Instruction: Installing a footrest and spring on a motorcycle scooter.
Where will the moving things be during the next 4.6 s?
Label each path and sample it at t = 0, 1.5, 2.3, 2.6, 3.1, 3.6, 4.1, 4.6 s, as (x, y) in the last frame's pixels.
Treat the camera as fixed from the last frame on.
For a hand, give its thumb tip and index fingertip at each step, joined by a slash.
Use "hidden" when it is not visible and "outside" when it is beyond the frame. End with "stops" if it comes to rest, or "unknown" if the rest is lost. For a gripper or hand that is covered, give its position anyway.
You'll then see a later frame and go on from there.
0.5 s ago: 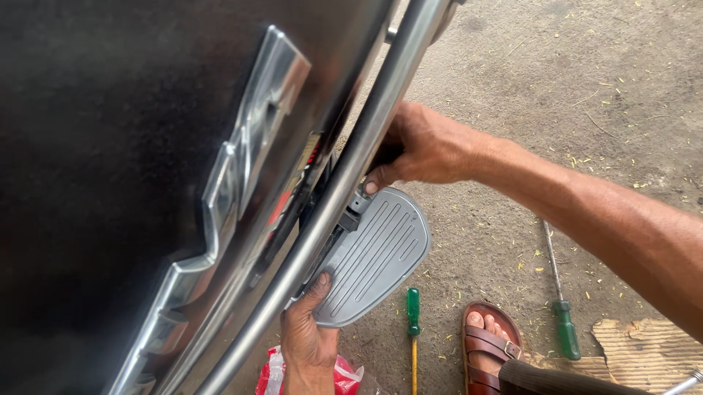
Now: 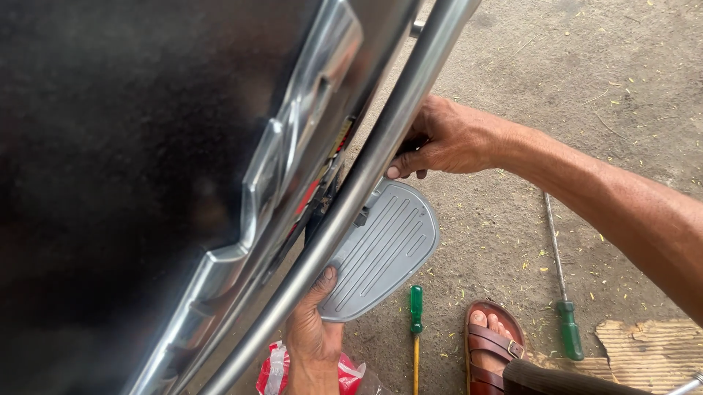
gray ribbed metal footrest: (379, 251) (376, 247) (337, 227) stops
left hand: (328, 278)/(321, 259) (327, 293)/(308, 265) outside outside outside outside outside outside
right hand: (398, 174)/(377, 143) (404, 171)/(393, 150) (439, 212)/(437, 181) (366, 212)/(372, 199) (345, 195)/(352, 180) (341, 193)/(337, 175) (334, 198)/(330, 175) (360, 205)/(343, 160)

